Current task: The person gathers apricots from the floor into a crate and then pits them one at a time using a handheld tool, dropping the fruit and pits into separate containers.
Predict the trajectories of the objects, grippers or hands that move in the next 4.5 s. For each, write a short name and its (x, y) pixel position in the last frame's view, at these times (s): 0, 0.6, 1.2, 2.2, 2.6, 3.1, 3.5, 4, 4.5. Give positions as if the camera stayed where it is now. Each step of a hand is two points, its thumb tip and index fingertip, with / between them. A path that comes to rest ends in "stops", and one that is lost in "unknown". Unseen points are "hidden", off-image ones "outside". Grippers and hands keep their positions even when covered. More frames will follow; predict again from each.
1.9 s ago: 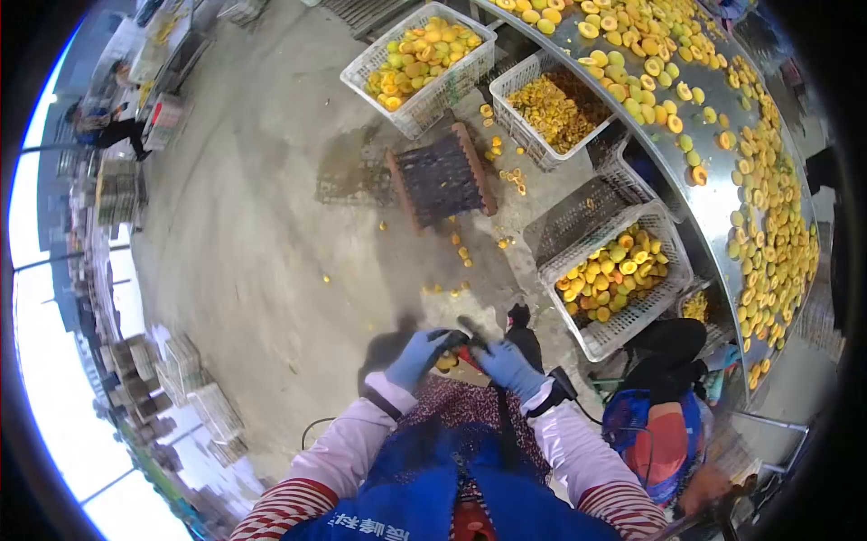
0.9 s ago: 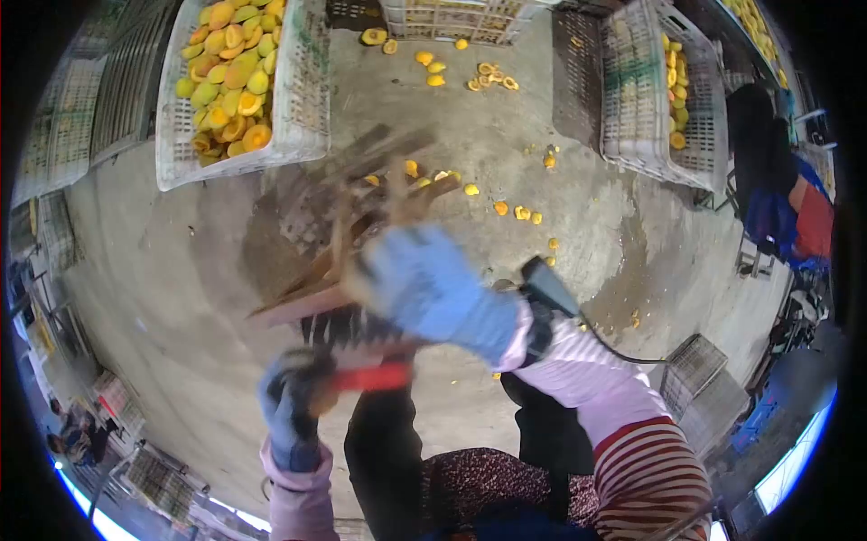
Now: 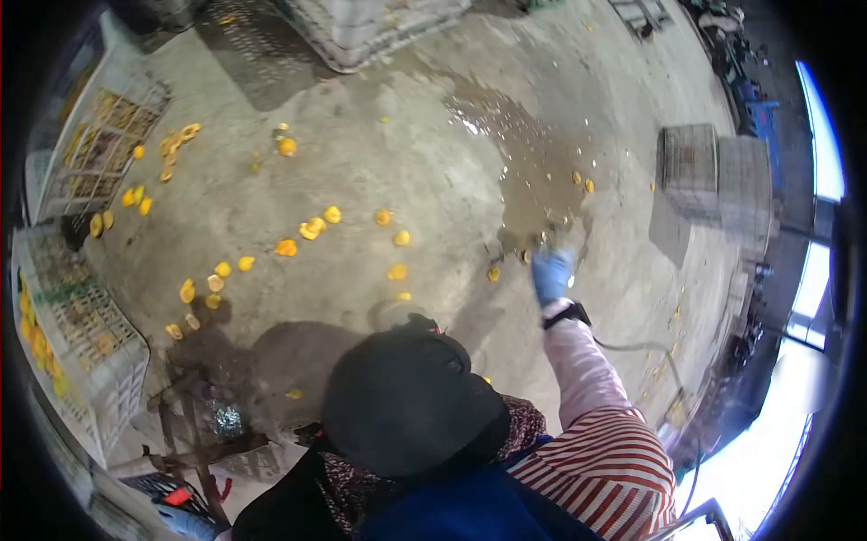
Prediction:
handful of apricot scraps: hidden hidden hidden (227, 233) (227, 233) (227, 233) (220, 225) (220, 215) (53, 120)
left hand: (166, 491)/(153, 491) (208, 340)/(195, 313) (380, 376)/(388, 360) (318, 291)/(313, 269) (217, 392)/(209, 403) (163, 334)/(155, 345) (172, 257)/(160, 246) (178, 238)/(174, 233) (48, 197)/(37, 194)
right hand: (525, 248)/(540, 235) (435, 248)/(454, 217) (402, 287)/(364, 283) (274, 210)/(246, 160) (172, 145)/(156, 121) (141, 187)/(121, 169) (175, 227)/(159, 232) (203, 232)/(194, 218) unknown

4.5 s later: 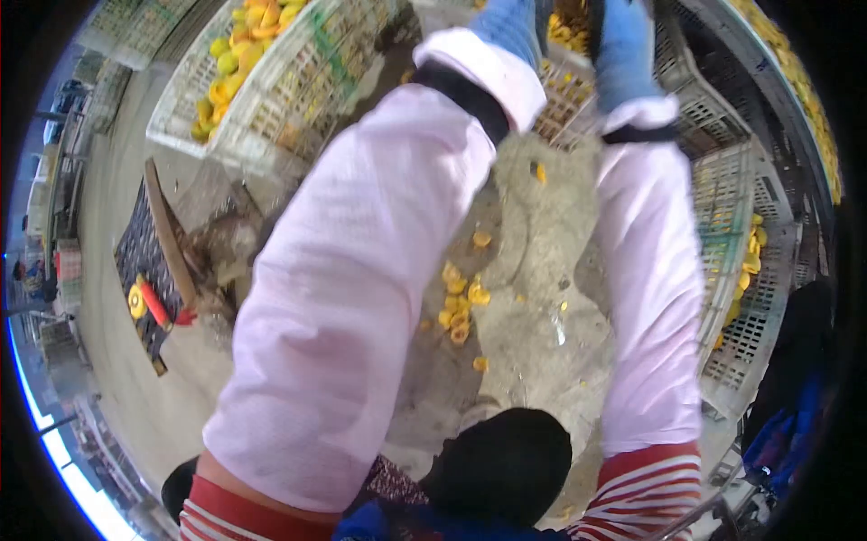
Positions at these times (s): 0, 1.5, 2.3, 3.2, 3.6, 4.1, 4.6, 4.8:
small handful of apricot scraps: hidden hidden (457, 323) (472, 263) (453, 231) hidden hidden hidden
left hand: (487, 76)/(485, 43) (447, 288)/(455, 277) (452, 133)/(456, 115) (439, 260)/(423, 243) (504, 196)/(500, 188) (200, 281)/(190, 254) (138, 315)/(124, 284) (125, 312)/(114, 289)
right hand: outside (457, 307)/(466, 284) (544, 149)/(564, 108) (472, 272)/(479, 245) (516, 208)/(509, 192) (353, 192)/(361, 176) (132, 310)/(126, 271) (135, 303)/(133, 268)

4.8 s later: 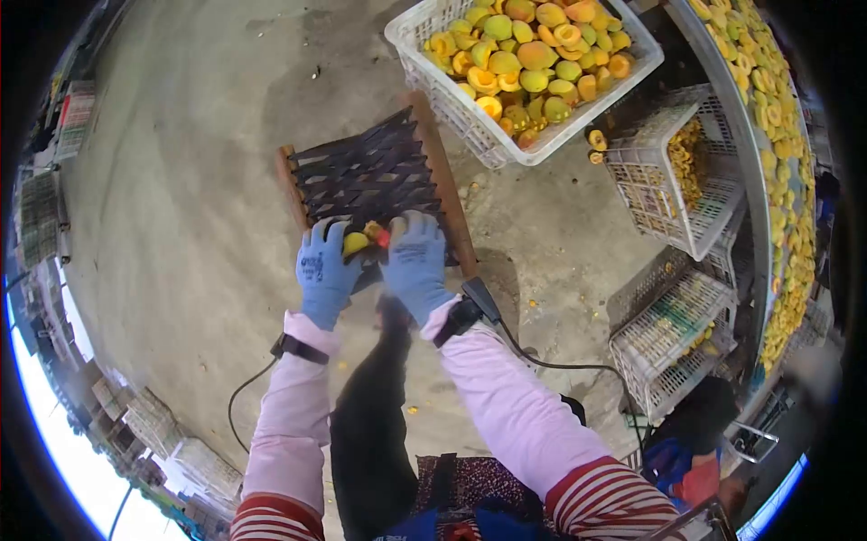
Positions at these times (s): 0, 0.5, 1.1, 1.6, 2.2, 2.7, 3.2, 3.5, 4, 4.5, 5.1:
wooden folding stool with woven seat: (373, 187) (381, 219) (616, 309) (644, 278) (634, 238) hidden hidden hidden hidden hidden hidden
red-handled pitting tool: (381, 237) (446, 277) (643, 316) (644, 274) (645, 249) (696, 246) (739, 244) (738, 243) (800, 147) (778, 142) (789, 248)
yellow-green apricot half: (355, 243) (330, 337) (703, 246) hidden hidden (652, 41) (779, 112) (794, 140) hidden hidden hidden
white crate of pits and scraps: (673, 169) (673, 169) (673, 169) (648, 206) (718, 173) (721, 184) stops
heap of apricot halves: hidden hidden hidden hidden hidden (781, 108) (781, 108) (781, 108) (776, 107) (745, 127) (738, 133)
left hand: (356, 256)/(342, 226) (351, 344)/(329, 321) (711, 239)/(704, 234) (602, 149)/(594, 139) (713, 118)/(704, 118) (664, 59)/(653, 46) (784, 133)/(780, 111) (789, 168)/(794, 145) (781, 83)/(775, 63) (780, 118)/(781, 111) (795, 135)/(801, 124)
right hand: (385, 253)/(401, 220) (449, 299)/(453, 263) (656, 328)/(651, 305) (659, 270)/(645, 263) (658, 249)/(650, 233) (693, 229)/(687, 209) (749, 239)/(744, 234) (748, 242)/(741, 241) (798, 148)/(801, 147) (780, 146)/(781, 142) (795, 248)/(791, 244)

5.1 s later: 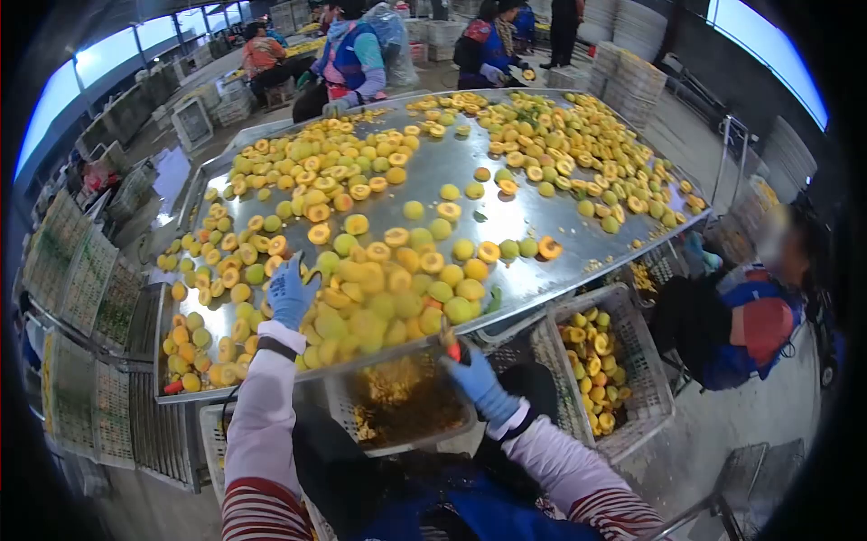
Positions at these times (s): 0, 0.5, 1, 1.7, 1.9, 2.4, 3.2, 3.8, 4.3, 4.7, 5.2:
red-handled pitting tool: (451, 344) (435, 397) (390, 423) (364, 456) (358, 458) (397, 425) (378, 444) (385, 454) (393, 473) (384, 465) (378, 468)
yellow apricot half: hidden hidden (360, 440) (319, 440) (308, 446) (361, 428) (360, 431) (362, 444) (375, 438) (372, 441) (360, 450)
left hand: (318, 280)/(305, 260) (362, 354)/(370, 335) (353, 440)/(354, 416) (299, 432)/(320, 429) (289, 437)/(303, 423) (351, 439)/(345, 418) (336, 417)/(358, 410) (350, 433)/(361, 423) (369, 433)/(373, 421) (366, 427)/(376, 425) (347, 431)/(366, 435)
right hand: (440, 358)/(447, 337) (431, 400)/(415, 395) (381, 432)/(373, 425) (358, 472)/(358, 447) (352, 476)/(347, 448) (378, 445)/(383, 416) (387, 456)/(385, 437) (390, 472)/(387, 437) (389, 463)/(379, 465) (386, 447)/(376, 473) (375, 451)/(380, 476)

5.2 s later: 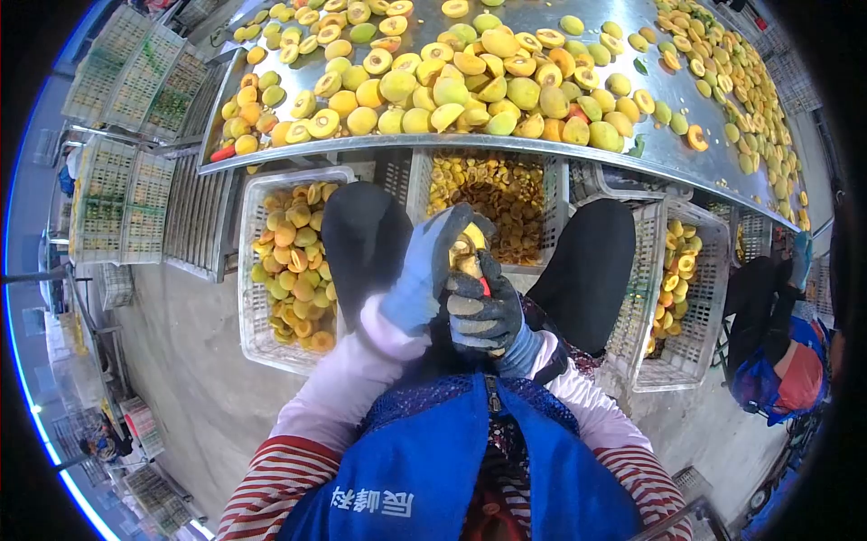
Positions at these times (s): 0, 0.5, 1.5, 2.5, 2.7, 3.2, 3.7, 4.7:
red-handled pitting tool: (480, 279) (502, 268) (509, 199) (493, 254) (495, 276) (487, 256) (492, 258) (522, 215)
yellow apricot half: (467, 243) (497, 237) hidden hidden hidden hidden hidden hidden
yellow apricot half: hidden hidden (488, 176) (486, 212) (494, 211) (478, 225) (483, 216) hidden
left hand: (462, 211)/(481, 226) (502, 210)/(511, 223) (484, 161)/(486, 151) (504, 210)/(506, 193) (513, 212)/(516, 201) (482, 197)/(493, 210) (494, 206)/(500, 207) (433, 124)/(417, 109)
right hand: (483, 253)/(479, 290) (512, 249)/(506, 282) (500, 212)/(510, 192) (483, 272)/(490, 244) (509, 246)/(482, 275) (493, 236)/(483, 266) (497, 242)/(489, 269) (535, 198)/(510, 213)

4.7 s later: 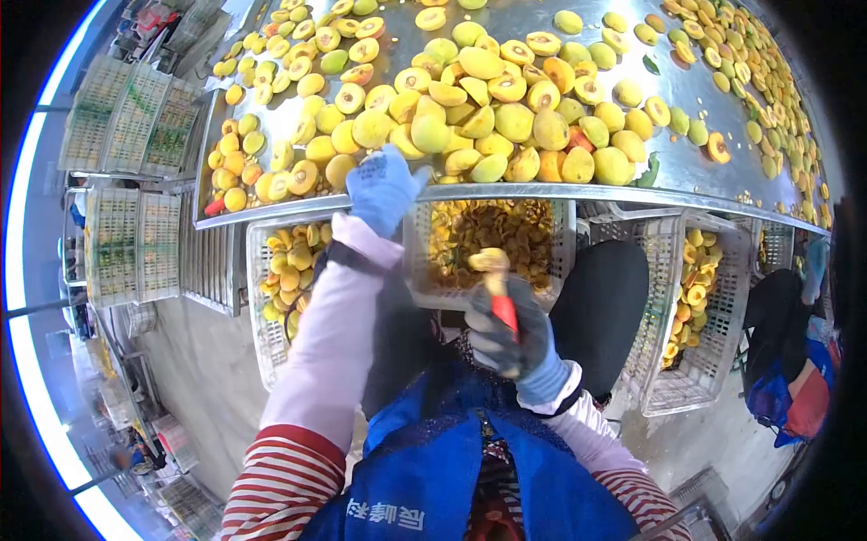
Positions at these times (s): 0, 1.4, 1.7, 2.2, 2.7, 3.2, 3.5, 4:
red-handled pitting tool: (501, 303) (464, 335) (469, 338) (458, 362) (481, 362) (472, 322) (501, 288) (475, 315)
yellow apricot half: hidden (413, 181) (413, 181) (413, 181) (413, 181) (418, 158) (463, 208) (468, 298)
left hand: (410, 177)/(391, 161) (447, 322)/(450, 298) (438, 315)/(452, 296) (445, 314)/(456, 294) (438, 292)/(467, 292) (421, 178)/(391, 151) (456, 240)/(444, 177) (446, 269)/(462, 254)
right hand: (518, 280)/(488, 304) (458, 359)/(471, 312) (457, 362)/(476, 318) (458, 356)/(448, 343) (495, 330)/(481, 372) (488, 289)/(458, 320) (509, 262)/(482, 268) (461, 338)/(486, 293)

